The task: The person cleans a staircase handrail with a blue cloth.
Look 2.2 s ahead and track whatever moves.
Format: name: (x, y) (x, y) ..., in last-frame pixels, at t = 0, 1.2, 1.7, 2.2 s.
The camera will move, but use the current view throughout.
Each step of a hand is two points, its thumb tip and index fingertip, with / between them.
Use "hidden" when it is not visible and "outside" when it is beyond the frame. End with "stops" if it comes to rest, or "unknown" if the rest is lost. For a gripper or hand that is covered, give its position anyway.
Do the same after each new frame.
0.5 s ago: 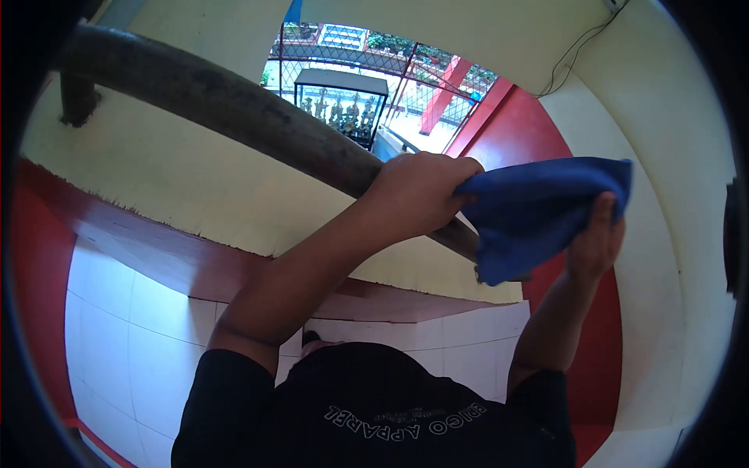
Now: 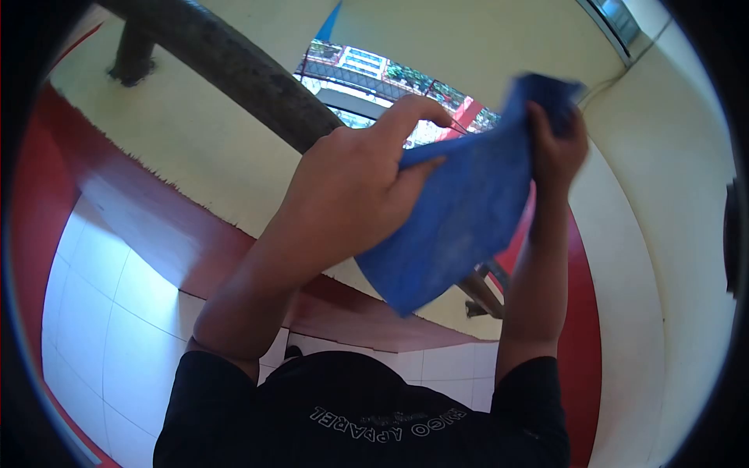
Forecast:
blue cloth: (466, 205) (357, 196) stops
left hand: (417, 163)/(424, 125) (523, 448)/(528, 429) (509, 456)/(522, 436) (465, 465)/(491, 446)
right hand: (520, 105)/(547, 96) (350, 216)/(382, 148) stops

